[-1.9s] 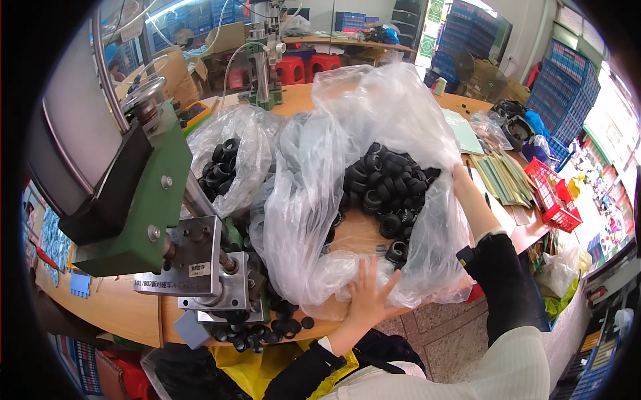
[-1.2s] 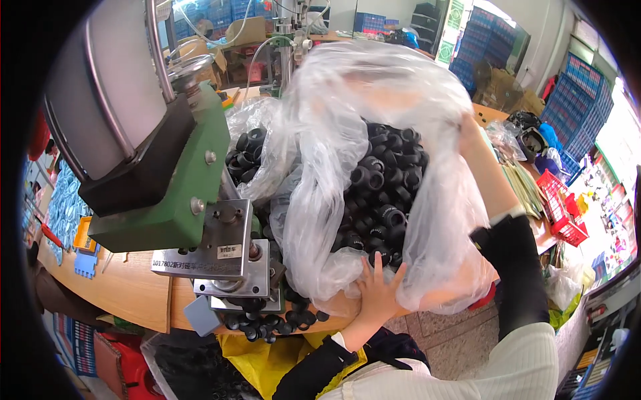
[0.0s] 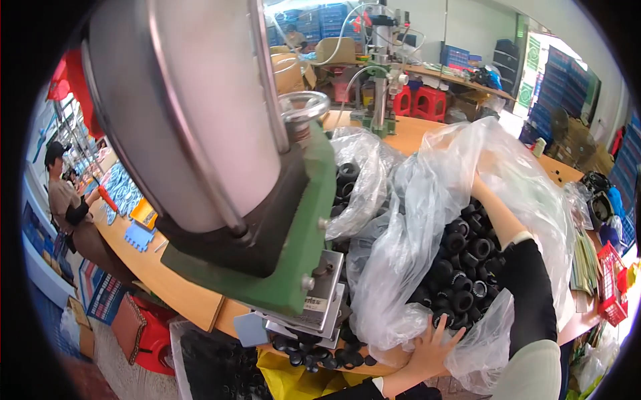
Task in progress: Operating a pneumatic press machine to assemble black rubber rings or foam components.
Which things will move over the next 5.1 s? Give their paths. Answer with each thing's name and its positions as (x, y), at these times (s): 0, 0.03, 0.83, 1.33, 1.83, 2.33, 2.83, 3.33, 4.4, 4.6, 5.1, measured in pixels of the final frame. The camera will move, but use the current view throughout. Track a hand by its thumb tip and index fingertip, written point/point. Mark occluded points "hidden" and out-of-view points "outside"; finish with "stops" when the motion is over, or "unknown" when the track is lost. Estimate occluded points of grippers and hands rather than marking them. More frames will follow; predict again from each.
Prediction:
large clear plastic bag of black rings: (461, 250) (445, 252) (445, 259) (448, 272) (465, 260) (463, 275) (482, 271) (449, 282) (457, 283) (449, 283) (467, 285)
left hand: (448, 358)/(457, 326) (445, 357)/(453, 325) (448, 350)/(456, 323) (449, 351)/(462, 328) (458, 344)/(455, 317) (444, 350)/(447, 328) (451, 348)/(457, 325) (445, 352)/(455, 325) (352, 281)/(373, 277) (331, 283)/(358, 275) (351, 300)/(375, 293)
right hand: (437, 172)/(436, 156) (430, 173)/(427, 157) (431, 188)/(427, 170) (382, 223)/(374, 214) (503, 227)/(499, 220) (465, 200)/(464, 182) (459, 206)/(457, 182) (402, 311)/(394, 258) (556, 368)/(559, 364) (511, 378)/(514, 370) (512, 354)/(504, 340)

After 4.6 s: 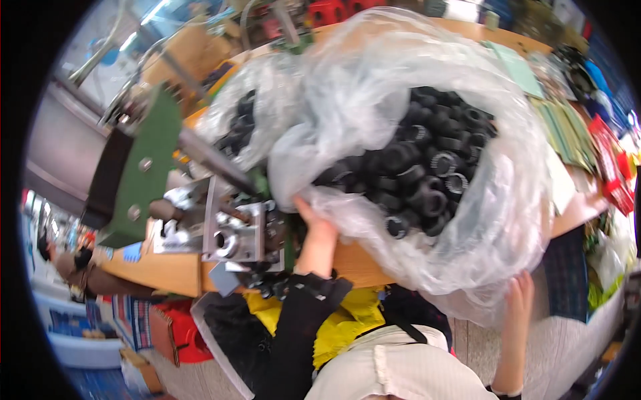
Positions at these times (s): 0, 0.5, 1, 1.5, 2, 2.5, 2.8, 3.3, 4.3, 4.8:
large clear plastic bag of black rings: (413, 165) (436, 164) (438, 163) (433, 156) (428, 158) (436, 151) (426, 155) (430, 150) (416, 145) (418, 143)
black rubber ring: hidden (440, 224) (440, 224) (440, 224) (440, 224) (440, 224) (440, 224) (402, 236) (385, 273) hidden
left hand: (295, 195)/(325, 180) (314, 206)/(341, 193) (338, 233)/(351, 229) (363, 224)/(391, 216) (352, 234)/(375, 245) (367, 212)/(401, 204) (358, 239)/(386, 248) (363, 220)/(389, 231) (409, 254)/(408, 243) (387, 171)/(372, 169)
right hand: (521, 283)/(525, 271) (517, 251)/(506, 233) (512, 261)/(510, 251) (497, 223)/(479, 205) (521, 257)/(497, 258) (475, 225)/(460, 215) (506, 268)/(482, 266) (476, 239)/(460, 235) (364, 92)/(369, 88) (525, 143)/(533, 113)

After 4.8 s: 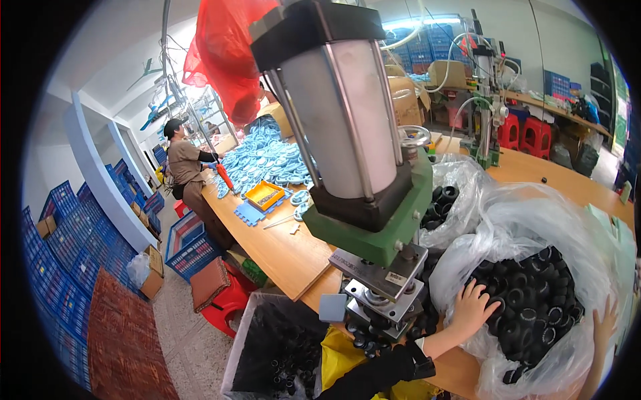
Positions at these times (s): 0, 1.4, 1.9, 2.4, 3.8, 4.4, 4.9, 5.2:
large clear plastic bag of black rings: (526, 295) (520, 292) (517, 292) (507, 301) stops
black rubber ring: hidden hidden hidden hidden (373, 288) (321, 317) (305, 316) hidden
black rubber ring: hidden hidden hidden hidden (459, 341) (403, 304) (384, 286) (389, 289)
left hand: (495, 307)/(485, 300) (486, 323)/(482, 305) (483, 328)/(485, 308) (475, 345)/(481, 329) (385, 296)/(370, 279) (335, 313)/(320, 306) (312, 317)/(300, 306) (347, 300)/(346, 293)

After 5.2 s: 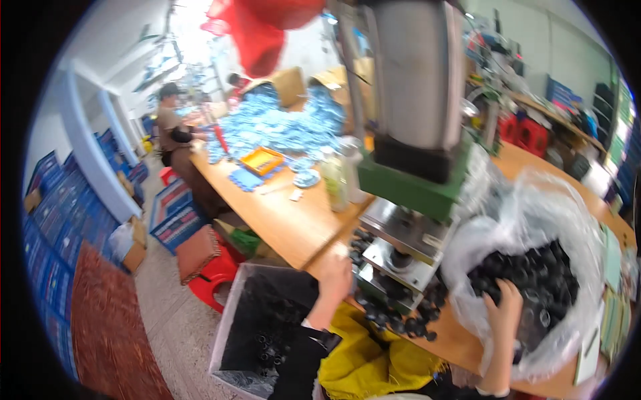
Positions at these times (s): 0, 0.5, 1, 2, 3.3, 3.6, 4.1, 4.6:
black rubber ring: (401, 258) (401, 258) (382, 260) hidden hidden hidden hidden hidden
black rubber ring: (494, 292) (510, 293) (436, 276) (366, 255) hidden hidden hidden hidden
black rubber ring: hidden hidden hidden hidden (503, 305) (512, 297) (504, 309) (467, 307)
bunch of small black rubber discs: (393, 322) (393, 322) (393, 322) (393, 322) (400, 328) (399, 320) (407, 323) hidden
left hand: (350, 268)/(348, 261) (383, 266)/(368, 241) (390, 261)/(375, 250) (332, 270)/(334, 260) (387, 324)/(386, 315) (384, 333)/(383, 326) (395, 343)/(399, 337) (395, 264)/(379, 241)
right hand: (488, 298)/(499, 281) (499, 300)/(516, 284) (426, 295)/(441, 268) (418, 284)/(435, 260) (498, 314)/(506, 306) (504, 306)/(513, 301) (494, 318)/(513, 302) (456, 321)/(477, 294)

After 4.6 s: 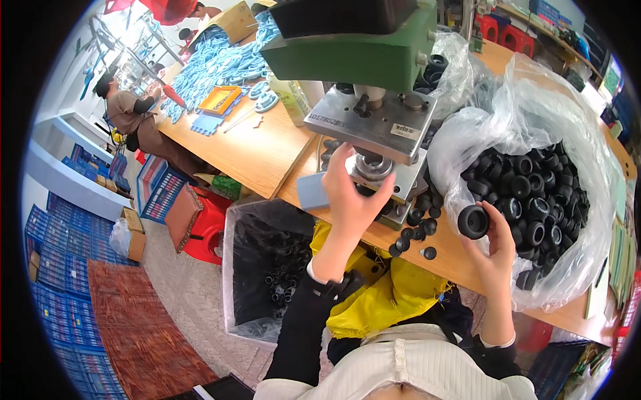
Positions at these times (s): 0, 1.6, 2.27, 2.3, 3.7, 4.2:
black rubber ring: (474, 221) (364, 173) hidden hidden hidden hidden
black rubber ring: hidden (504, 201) (385, 166) (386, 161) (319, 205) hidden
black rubber ring: hidden hidden hidden hidden (425, 186) (394, 175)
left hand: (379, 172)/(353, 146) (379, 174)/(362, 153) (282, 239)/(252, 242) (279, 241)/(249, 245) (335, 196)/(310, 191) (284, 209)/(272, 203)
right hand: (462, 239)/(484, 206) (498, 211)/(516, 197) (376, 171)/(386, 152) (376, 167)/(386, 148) (418, 203)/(434, 171) (388, 188)/(411, 157)

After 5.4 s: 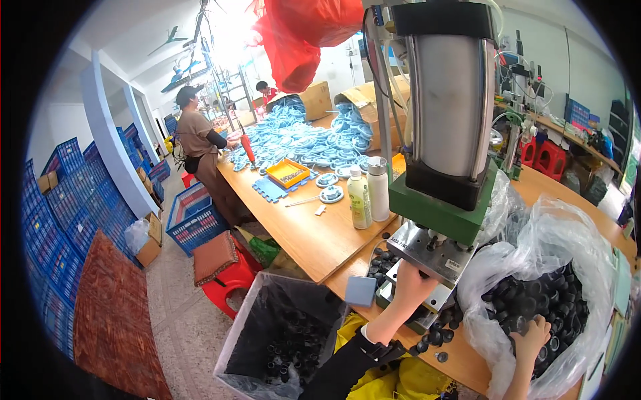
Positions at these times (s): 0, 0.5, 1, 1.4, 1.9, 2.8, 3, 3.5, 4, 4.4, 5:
black rubber ring: (425, 274) (413, 269) (411, 278) (288, 310) hidden hidden hidden hidden hidden hidden hidden
black rubber ring: (521, 325) (519, 318) (470, 318) (428, 286) (412, 279) (419, 273) (376, 296) hidden hidden hidden hidden
black rubber ring: hidden hidden hidden hidden hidden (501, 322) (459, 309) (422, 279) (416, 272) (410, 266) hidden
black rubber ring: hidden hidden hidden hidden hidden hidden hidden hidden (499, 319) (508, 306) (424, 277)
left hand: (440, 273)/(435, 254) (435, 265)/(422, 251) (426, 279)/(415, 261) (300, 308)/(273, 301) (360, 279)/(359, 274) (434, 271)/(421, 258) (387, 291)/(373, 286) (357, 283)/(354, 271) (366, 284)/(364, 272) (433, 271)/(424, 256) (322, 300)/(303, 287)
right hand: (516, 339)/(530, 325) (509, 323)/(526, 308) (458, 332)/(485, 303) (418, 290)/(435, 269) (426, 309)/(447, 283) (510, 319)/(503, 300) (450, 320)/(465, 291) (418, 287)/(428, 271) (495, 331)/(501, 318) (499, 319)/(516, 298) (415, 285)/(425, 268)

